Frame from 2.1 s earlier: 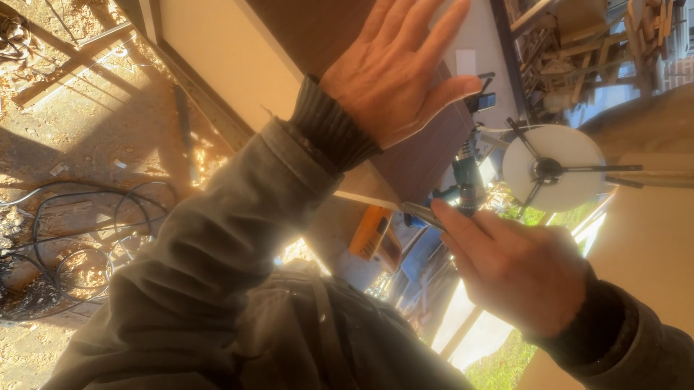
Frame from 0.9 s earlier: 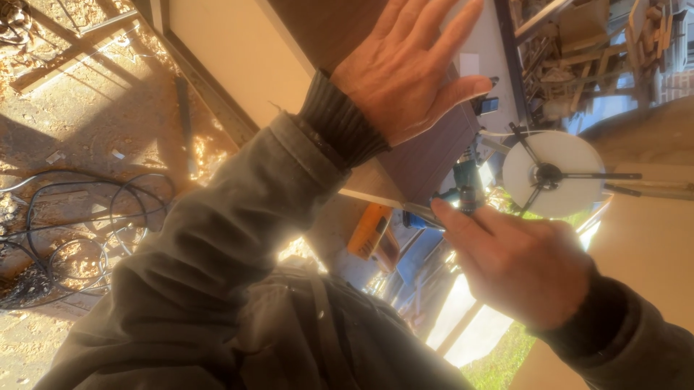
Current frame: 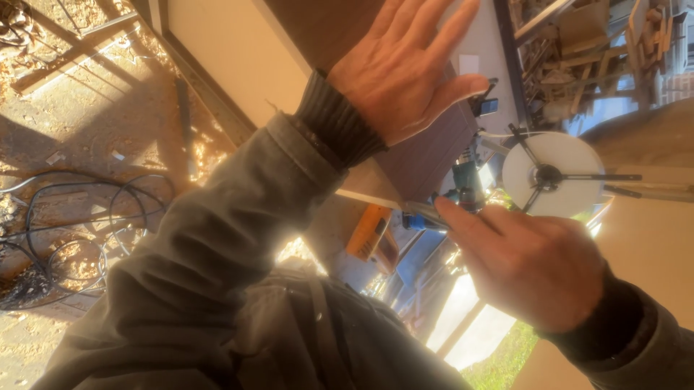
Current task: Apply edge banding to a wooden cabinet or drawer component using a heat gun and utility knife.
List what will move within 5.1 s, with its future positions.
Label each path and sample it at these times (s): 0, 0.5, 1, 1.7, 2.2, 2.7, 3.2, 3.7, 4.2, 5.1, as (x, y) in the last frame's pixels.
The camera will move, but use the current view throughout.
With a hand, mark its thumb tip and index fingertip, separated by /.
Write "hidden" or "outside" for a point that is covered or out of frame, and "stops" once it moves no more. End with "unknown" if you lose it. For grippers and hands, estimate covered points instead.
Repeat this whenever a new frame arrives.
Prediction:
silver utility knife: (442, 218) (551, 213) (465, 281) (504, 287) (470, 269) (520, 234) (537, 176) (534, 149) (532, 145) (516, 163)
left hand: (483, 81)/outside (465, 88)/(479, 18) (386, 199)/(402, 200) (404, 213)/(419, 180) (431, 171)/(437, 150) (418, 167)/(437, 134) (428, 165)/(446, 129) (435, 170)/(454, 143) (436, 171)/(452, 144) (432, 168)/(444, 145)
right hand: (465, 237)/(442, 203) (534, 240)/(549, 194) (495, 298)/(476, 267) (508, 295)/(490, 275) (441, 270)/(439, 252) (498, 216)/(499, 206) (508, 168)/(524, 156) (500, 143)/(521, 128) (495, 139)/(519, 126) (476, 152)/(498, 141)

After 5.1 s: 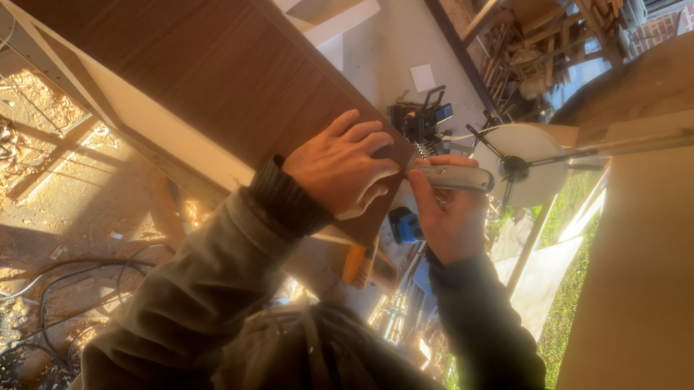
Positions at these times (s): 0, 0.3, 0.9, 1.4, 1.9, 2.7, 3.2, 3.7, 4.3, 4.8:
silver utility knife: (452, 177) (444, 198) (432, 258) (398, 330) (420, 310) (414, 327) (396, 314) (398, 308) (425, 265) (423, 248)
left hand: (379, 198)/(387, 173) (379, 196)/(387, 175) (383, 193)/(390, 169) (382, 154)/(395, 131) (361, 319)/(359, 298) (336, 285)/(333, 290) (356, 253)/(355, 216) (353, 252)/(352, 216) (351, 241)/(348, 215) (351, 239)/(348, 217)
right hand: (413, 175)/(430, 160) (405, 197)/(424, 178) (388, 252)/(408, 229) (362, 326)/(388, 306) (394, 307)/(405, 296) (377, 320)/(396, 292) (363, 296)/(389, 277) (360, 299)/(381, 272) (380, 268)/(383, 245) (381, 257)/(380, 243)

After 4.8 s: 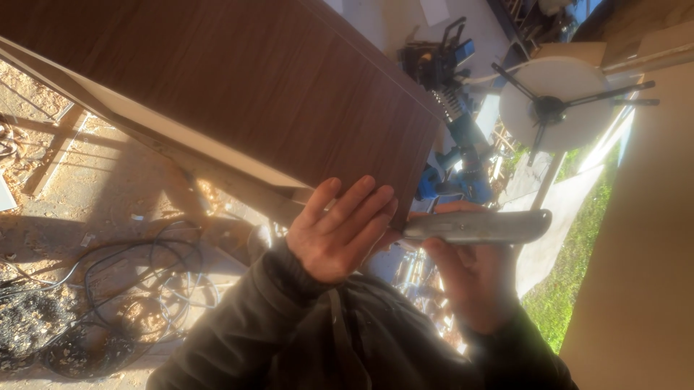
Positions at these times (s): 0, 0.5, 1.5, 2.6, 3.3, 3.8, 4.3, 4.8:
silver utility knife: (475, 227) (492, 192) (476, 188) (506, 144) (513, 98) (511, 112) (500, 168) (501, 180)
left hand: (393, 223)/(388, 201) (395, 226)/(388, 204) (392, 224)/(392, 202) (401, 229)/(402, 175) (392, 230)/(394, 173) stops
right hand: (428, 241)/(424, 224) (447, 202)/(450, 175) (434, 213)/(441, 186) (476, 145)/(479, 131) (472, 104)/(483, 95) (469, 116)/(483, 102) (451, 164)/(467, 149) (450, 181)/(461, 169)

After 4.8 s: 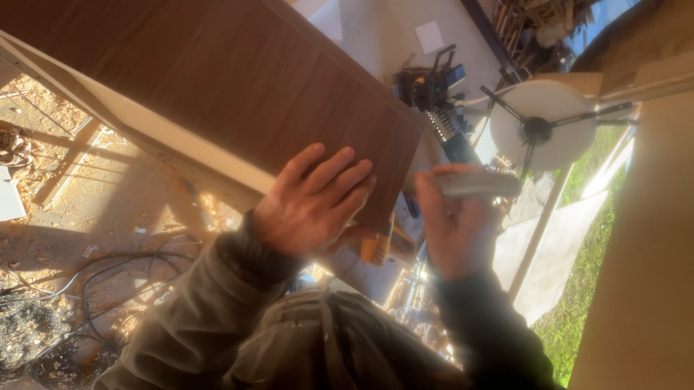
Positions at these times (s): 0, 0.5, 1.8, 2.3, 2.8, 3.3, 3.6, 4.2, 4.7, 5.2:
silver utility knife: (468, 185) (454, 212) (449, 242) (486, 279) (465, 284) (369, 246) (330, 218) hidden hidden (348, 217)
left hand: (370, 233)/(365, 179) (370, 232)/(364, 177) (360, 228)/(369, 176) (391, 263)/(370, 230) (385, 229)/(370, 249) (370, 278)/(372, 274) (358, 313)/(348, 313) (372, 283)/(351, 281) (345, 293)/(322, 275) (372, 245)/(326, 146)
right hand: (421, 186)/(432, 175) (412, 204)/(424, 192) (405, 234)/(415, 218) (448, 277)/(452, 267) (425, 294)/(428, 284) (353, 260)/(358, 256) (320, 228)/(332, 218) (428, 155)/(439, 124) (395, 215)/(383, 193) (346, 330)/(355, 324)

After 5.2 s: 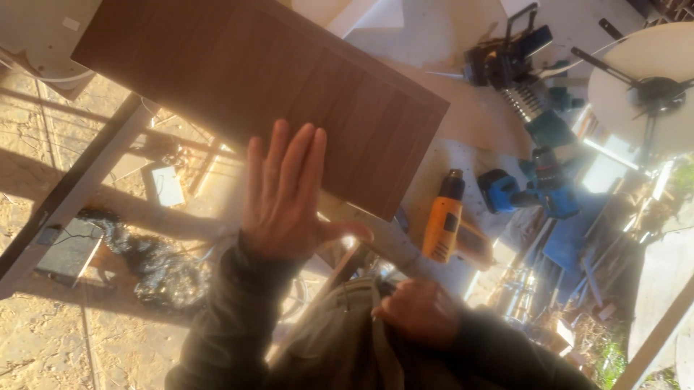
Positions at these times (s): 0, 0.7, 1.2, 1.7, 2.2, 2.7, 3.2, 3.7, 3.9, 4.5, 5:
left hand: (371, 238)/(316, 143) (401, 215)/(386, 192) (409, 157)/(398, 154) (421, 113)/(409, 110) (379, 231)/(370, 222) (303, 248)/(293, 241) (234, 190)/(243, 176) (232, 190)/(246, 185) (240, 176)/(254, 171) (193, 145)/(179, 146) (213, 133)/(211, 130)
right hand: (383, 322)/(395, 318) (402, 304)/(395, 286) (427, 306)/(418, 289) (445, 313)/(435, 295) (436, 312)/(426, 293) (420, 289)/(425, 287) (396, 259)/(395, 232) (438, 193)/(442, 174) (441, 146)/(447, 118) (634, 16)/outside (347, 60)/(351, 56)

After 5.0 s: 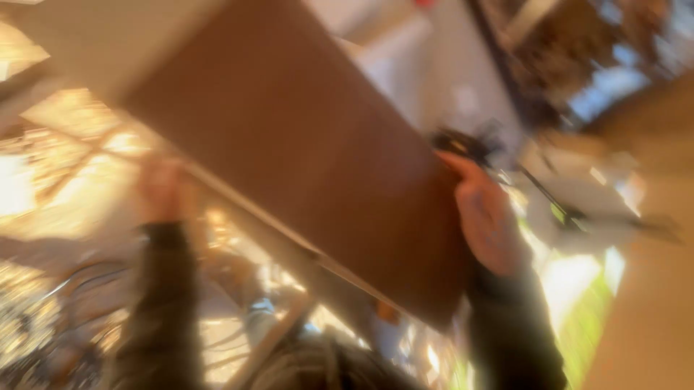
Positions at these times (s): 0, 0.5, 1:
brown wooden cabinet box: (314, 163) (341, 178) (346, 177)
left hand: (181, 161)/(174, 153) (176, 159)/(162, 143) (178, 158)/(174, 155)
right hand: (471, 184)/(437, 159) (444, 173)/(444, 167) (453, 182)/(447, 173)

